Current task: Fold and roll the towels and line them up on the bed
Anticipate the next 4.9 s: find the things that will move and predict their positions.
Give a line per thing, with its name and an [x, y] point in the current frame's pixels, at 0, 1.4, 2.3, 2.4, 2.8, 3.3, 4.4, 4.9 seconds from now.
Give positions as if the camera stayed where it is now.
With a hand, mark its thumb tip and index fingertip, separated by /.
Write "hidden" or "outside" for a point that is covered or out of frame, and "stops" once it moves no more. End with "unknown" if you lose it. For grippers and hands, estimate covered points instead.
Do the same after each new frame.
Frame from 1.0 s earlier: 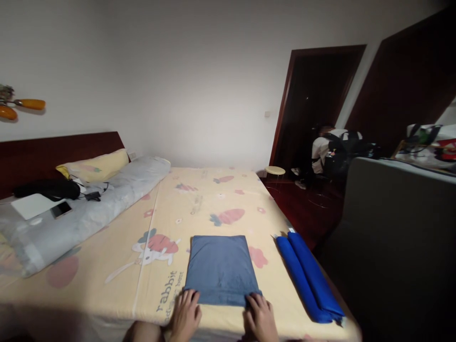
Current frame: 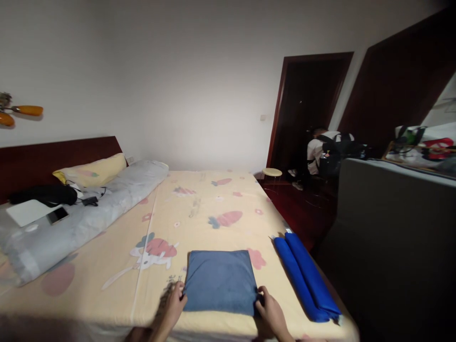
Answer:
grey-blue towel with lettering: [221, 282] [220, 290] [222, 289] [222, 288] [220, 292] [221, 291] [221, 288] [224, 289]
left hand: [180, 298]/[184, 290] [180, 300]/[186, 288] [184, 314]/[198, 289] [185, 308]/[198, 290] [185, 292]/[189, 282] [205, 307]/[208, 280] unknown
right hand: [260, 299]/[257, 294] [260, 297]/[254, 289] [258, 311]/[247, 295] [255, 305]/[247, 293] [255, 288]/[249, 277] [236, 304]/[231, 280] [234, 284]/[222, 249] [227, 287]/[220, 256]

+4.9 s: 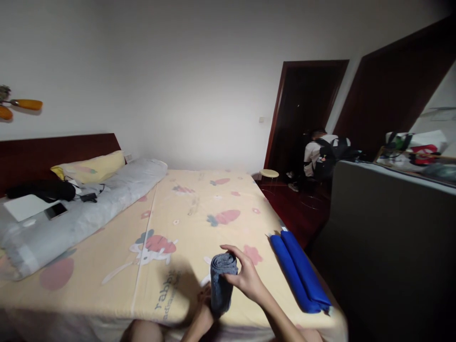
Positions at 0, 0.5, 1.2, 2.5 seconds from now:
grey-blue towel with lettering: [222, 281] [236, 275] [295, 257] [292, 262]
left hand: [220, 310]/[221, 293] [218, 314]/[217, 291] [211, 306]/[216, 293] [213, 304]/[217, 298]
right hand: [227, 277]/[220, 249] [251, 256]/[242, 246] [320, 290]/[304, 278] [300, 284]/[306, 290]

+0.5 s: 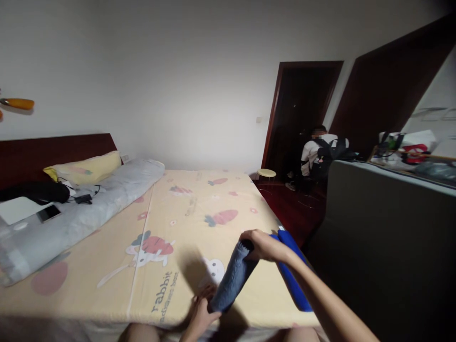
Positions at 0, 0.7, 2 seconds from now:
grey-blue towel with lettering: [234, 276] [292, 256] [289, 261]
left hand: [216, 314]/[216, 291] [210, 306]/[214, 293] [211, 305]/[215, 299]
right hand: [248, 256]/[239, 246] [317, 288]/[301, 276] [297, 282]/[303, 288]

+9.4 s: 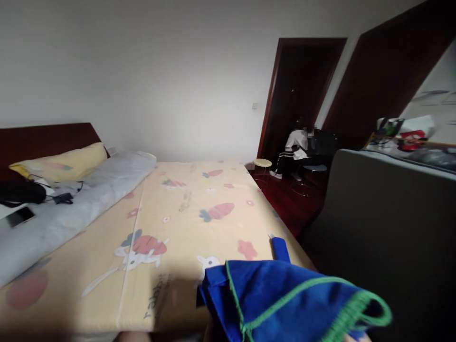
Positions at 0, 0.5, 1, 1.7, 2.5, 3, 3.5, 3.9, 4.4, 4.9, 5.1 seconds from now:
rolled blue towel: [281, 253] [281, 253] [281, 253] [284, 269] [281, 250] [292, 262] [302, 276] stops
royal blue towel: hidden [197, 306] [149, 284] [99, 261] [98, 261] [98, 260] [86, 268] [163, 264] [212, 284] [223, 298] [223, 298]
purple towel: hidden [187, 275] [164, 254] [146, 237] [141, 246] [138, 252] [87, 277] stops
blue towel with green trim: hidden [227, 266] [190, 253] [156, 241] [150, 248] [145, 253] [140, 261] stops

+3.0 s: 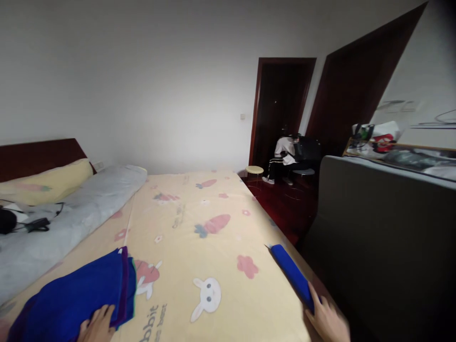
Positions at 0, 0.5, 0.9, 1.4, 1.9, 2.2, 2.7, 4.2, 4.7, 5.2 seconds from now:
rolled blue towel: [294, 276] [307, 293] stops
royal blue towel: [75, 299] [56, 315] [152, 301] [211, 324] outside outside [233, 327] [218, 280] [217, 281] [216, 285]
purple towel: [125, 283] [56, 329] stops
blue towel with green trim: [132, 288] [123, 302] stops
left hand: [108, 330]/[113, 311] [95, 303]/[103, 307] [179, 265]/[182, 262] [236, 334]/outside outside [224, 341]/outside [206, 315]/[204, 302] [159, 336]/[164, 322] [145, 319]/[147, 311] [127, 326]/[130, 329]
right hand: [311, 306]/[311, 285] [337, 313]/[343, 292] [240, 297]/[233, 301] [237, 323]/[238, 330] [244, 334]/[241, 330] outside/[242, 339] [258, 328]/[263, 330] [266, 306]/[276, 313] unknown

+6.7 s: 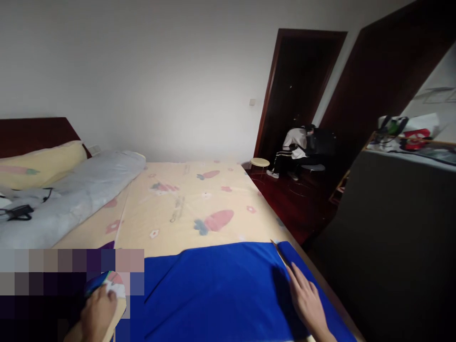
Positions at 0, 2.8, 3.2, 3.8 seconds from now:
rolled blue towel: [312, 282] [302, 274] stops
royal blue towel: [214, 294] hidden [209, 292] [208, 285]
purple towel: [61, 294] [43, 302] stops
blue towel with green trim: [96, 282] [108, 267] stops

